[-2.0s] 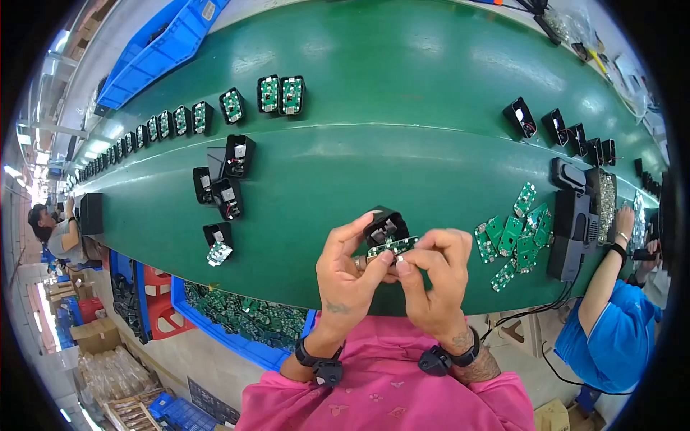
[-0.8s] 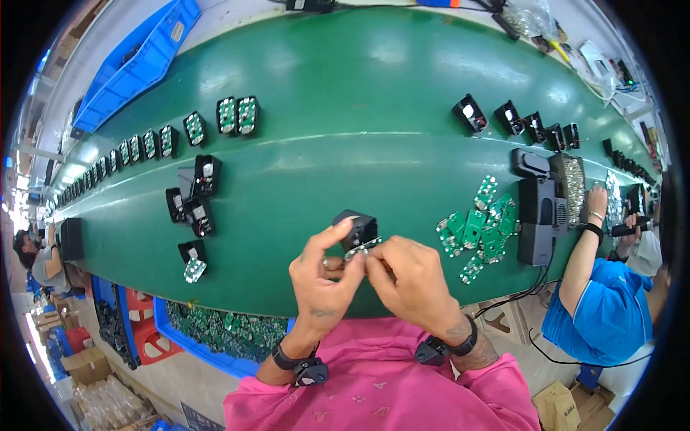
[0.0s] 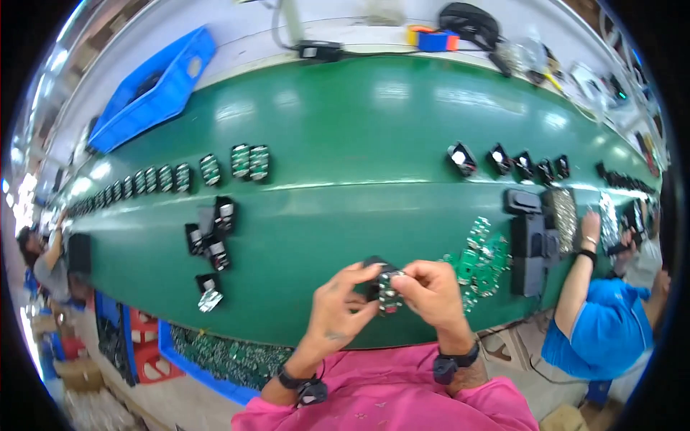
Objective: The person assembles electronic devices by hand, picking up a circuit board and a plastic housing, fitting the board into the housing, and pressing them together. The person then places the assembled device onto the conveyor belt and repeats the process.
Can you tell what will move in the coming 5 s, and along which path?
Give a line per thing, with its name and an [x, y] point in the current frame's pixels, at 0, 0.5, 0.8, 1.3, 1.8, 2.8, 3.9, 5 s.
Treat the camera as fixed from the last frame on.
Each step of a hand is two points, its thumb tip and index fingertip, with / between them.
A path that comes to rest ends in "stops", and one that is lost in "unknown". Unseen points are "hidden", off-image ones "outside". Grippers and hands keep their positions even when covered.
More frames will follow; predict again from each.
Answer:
black plastic housing: [376, 276] [371, 263] [371, 263] [368, 266] [353, 260] [274, 169] stops
green circuit board: [389, 291] [370, 281] [375, 274] [367, 269] [352, 264] [273, 167] stops
black plastic housing: [207, 214] [207, 214] [207, 214] [207, 214] [207, 214] [207, 214] [265, 211] [369, 269]
black plastic housing: [224, 213] [224, 213] [224, 213] [224, 213] [224, 213] [326, 212] [399, 156] [399, 156]
left hand: [375, 305]/[372, 268] [358, 281]/[362, 252] [361, 284]/[357, 248] [362, 268]/[359, 248] [344, 256]/[343, 242] [335, 236]/[300, 192] [277, 204]/[262, 192] [371, 279]/[343, 232]
right hand: [392, 279]/[393, 286] [379, 286]/[385, 289] [381, 274]/[390, 281] [377, 267]/[374, 238] [355, 258]/[349, 237] [344, 207]/[347, 203] [480, 244]/[487, 228] [390, 294]/[378, 276]

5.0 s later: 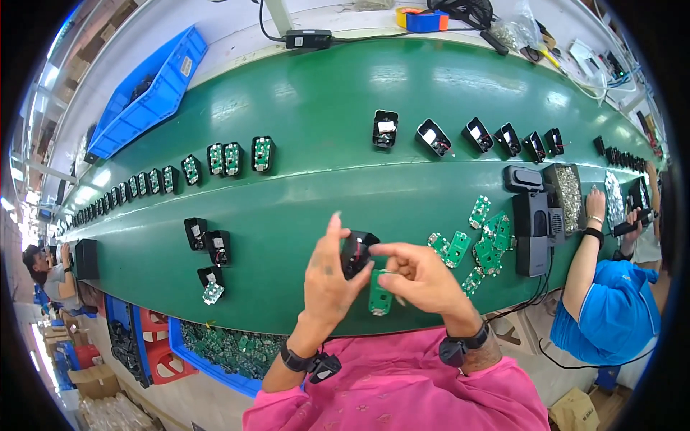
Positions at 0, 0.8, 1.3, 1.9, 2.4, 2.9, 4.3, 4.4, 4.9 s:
black plastic housing: [357, 252] [371, 271] [375, 262] [383, 258] [390, 260] stops
green circuit board: [379, 292] [399, 277] [383, 271] [379, 268] [383, 267] [383, 274] [394, 270] [392, 273] [416, 280]
left hand: [365, 264]/[330, 214] [366, 267]/[374, 260] [376, 271]/[382, 265] [374, 273]/[372, 237] [383, 271]/[373, 236] [377, 279]/[369, 233] [389, 286]/[384, 240] [390, 281]/[384, 238] [390, 280]/[386, 234]
right hand: [383, 279]/[371, 260] [406, 261]/[398, 249] [396, 267]/[397, 278] [393, 266]/[396, 261] [392, 270]/[394, 265] [395, 285]/[399, 283] [407, 272]/[410, 271] [405, 275]/[408, 272] [427, 269]/[425, 271]

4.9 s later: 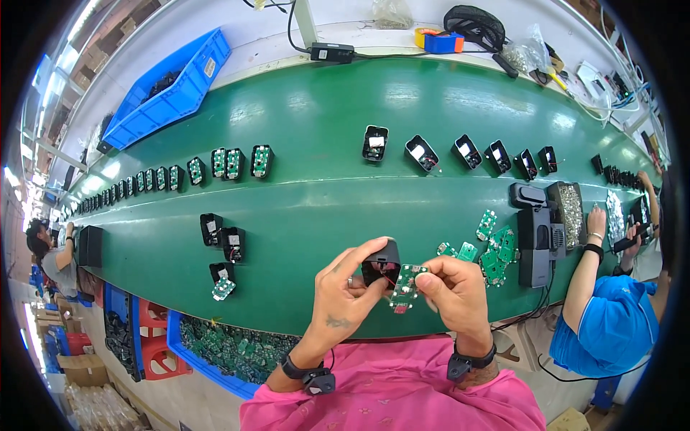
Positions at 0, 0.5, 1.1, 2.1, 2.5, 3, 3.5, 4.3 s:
black plastic housing: [381, 265] [399, 259] [393, 253] [391, 248] [310, 154] stops
green circuit board: [406, 287] [401, 287] [392, 263] [392, 259] [310, 154] stops
black plastic housing: [374, 143] [374, 143] [374, 143] [374, 143] [374, 143] [384, 139] [413, 231] [420, 238]
green circuit board: [446, 251] [446, 251] [446, 251] [446, 251] [446, 251] [455, 252] [460, 227] [418, 249]
left hand: [382, 286]/[380, 240] [389, 278]/[396, 236] [384, 265]/[389, 235] [379, 253]/[380, 237] [304, 149]/[306, 138] [366, 168]/[372, 122] [383, 239]/[400, 228] [415, 269]/[399, 223]
right hand: [419, 276]/[417, 279] [407, 280]/[411, 282] [401, 270]/[410, 278] [391, 256]/[388, 229] [434, 257]/[445, 232] [450, 258]/[457, 247] [466, 226]/[461, 220] [421, 253]/[425, 244]

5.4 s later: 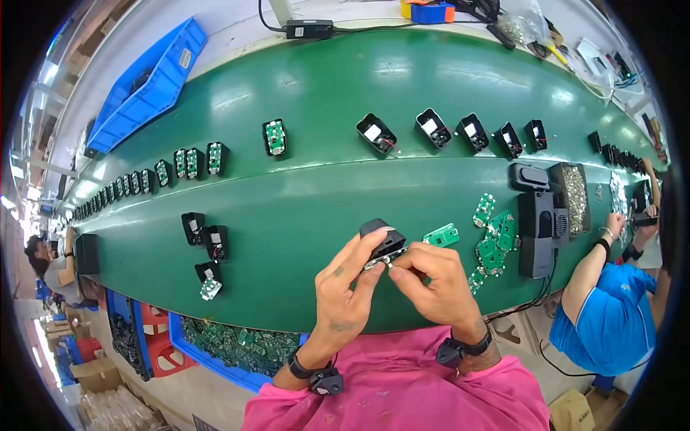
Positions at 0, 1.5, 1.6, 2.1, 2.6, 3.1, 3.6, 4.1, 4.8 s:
black plastic housing: [382, 239] [382, 243] [380, 251] [379, 241] [380, 237] [389, 246] [313, 135] stops
green circuit board: [384, 259] [384, 250] [386, 255] [390, 267] [383, 249] [386, 256] [312, 133] stops
black plastic housing: [376, 134] [376, 134] [376, 134] [376, 134] [376, 134] [376, 134] [376, 134] [373, 142] [405, 232]
green circuit board: [441, 236] [441, 236] [441, 236] [441, 236] [441, 236] [441, 236] [441, 236] [445, 232] [425, 257]
left hand: [376, 264]/[374, 230] [380, 264]/[371, 223] [384, 269]/[373, 226] [378, 261]/[383, 223] [370, 255]/[372, 220] [375, 252]/[374, 229] [302, 129]/[297, 113] [379, 163]/[374, 129] [404, 259]/[412, 251]
right hand: [394, 273]/[399, 273] [395, 255]/[401, 258] [393, 259]/[398, 260] [404, 255]/[409, 269] [389, 248]/[401, 257] [389, 249]/[384, 221] [443, 236]/[447, 206] [454, 244]/[453, 235] [436, 248]/[430, 245]

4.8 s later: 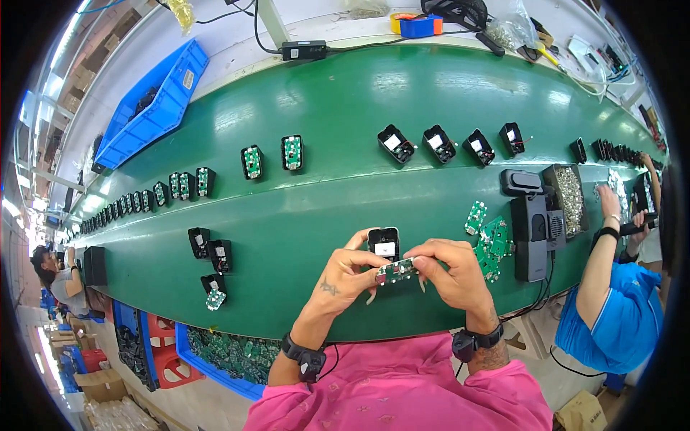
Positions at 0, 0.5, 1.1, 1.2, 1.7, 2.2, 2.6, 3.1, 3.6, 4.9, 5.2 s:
black plastic housing: [383, 246] [383, 247] [399, 262] [404, 263] [390, 245] [397, 252] [401, 253] [402, 247] [401, 250] [410, 241] [420, 244]
green circuit board: [396, 270] [397, 267] [392, 263] [395, 265] [398, 256] [399, 269] [404, 270] [402, 267] [403, 255] [408, 245] [388, 223]
left hand: [385, 273]/[393, 265] [393, 276]/[388, 229] [399, 272]/[399, 235] [403, 274]/[403, 238] [394, 266]/[383, 226] [392, 278]/[398, 232] [394, 279]/[407, 236] [395, 274]/[407, 234] [396, 271]/[388, 231] [401, 253]/[400, 226] [402, 257]/[402, 234]
right hand: [415, 261]/[408, 258] [412, 257]/[408, 254] [409, 264]/[405, 252] [406, 269]/[401, 259] [410, 267]/[413, 264] [410, 279]/[417, 280] [412, 279]/[420, 279] [413, 272]/[417, 276] [408, 256]/[415, 258] [414, 246]/[421, 247] [413, 254]/[419, 219]

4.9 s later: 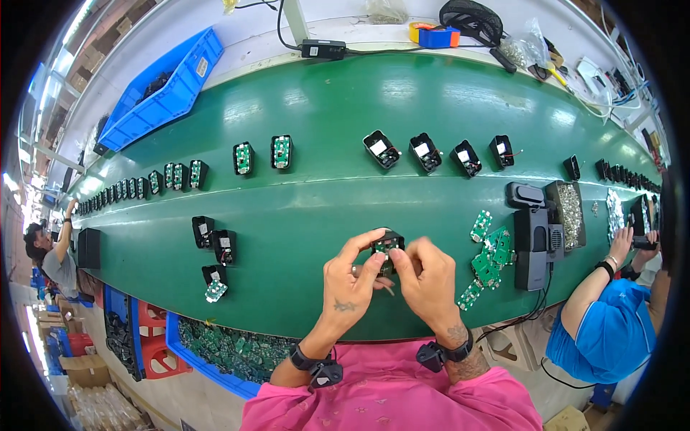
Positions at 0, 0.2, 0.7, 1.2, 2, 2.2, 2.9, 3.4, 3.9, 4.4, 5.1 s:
black plastic housing: [388, 250] [395, 254] [334, 186] [333, 152] stops
green circuit board: [385, 254] [367, 229] [334, 185] [333, 150] stops
black plastic housing: [381, 150] [381, 150] [381, 150] [382, 152] [394, 255] [395, 256] [411, 261] [405, 249] [416, 256] [419, 261] [409, 254]
green circuit board: [481, 225] [481, 225] [481, 225] [478, 228] [410, 277] [409, 270] [419, 264] [420, 260] [421, 270] [424, 274] [419, 259]
left hand: [381, 260]/[382, 233] [382, 264]/[382, 242] [319, 184]/[323, 168] [389, 171]/[372, 129] [399, 269]/[408, 253] [395, 274]/[410, 257] [409, 278]/[400, 238] [400, 272]/[383, 229] [400, 279]/[397, 233] [399, 284]/[404, 242] [405, 271]/[390, 232]
right hand: [395, 255]/[403, 256] [392, 263]/[400, 228] [407, 246]/[418, 215] [472, 238]/[490, 219] [417, 277]/[423, 270] [415, 270]/[421, 266] [417, 274]/[419, 262] [423, 271]/[426, 271] [422, 283]/[425, 284] [422, 283]/[425, 286] [431, 264]/[432, 263]

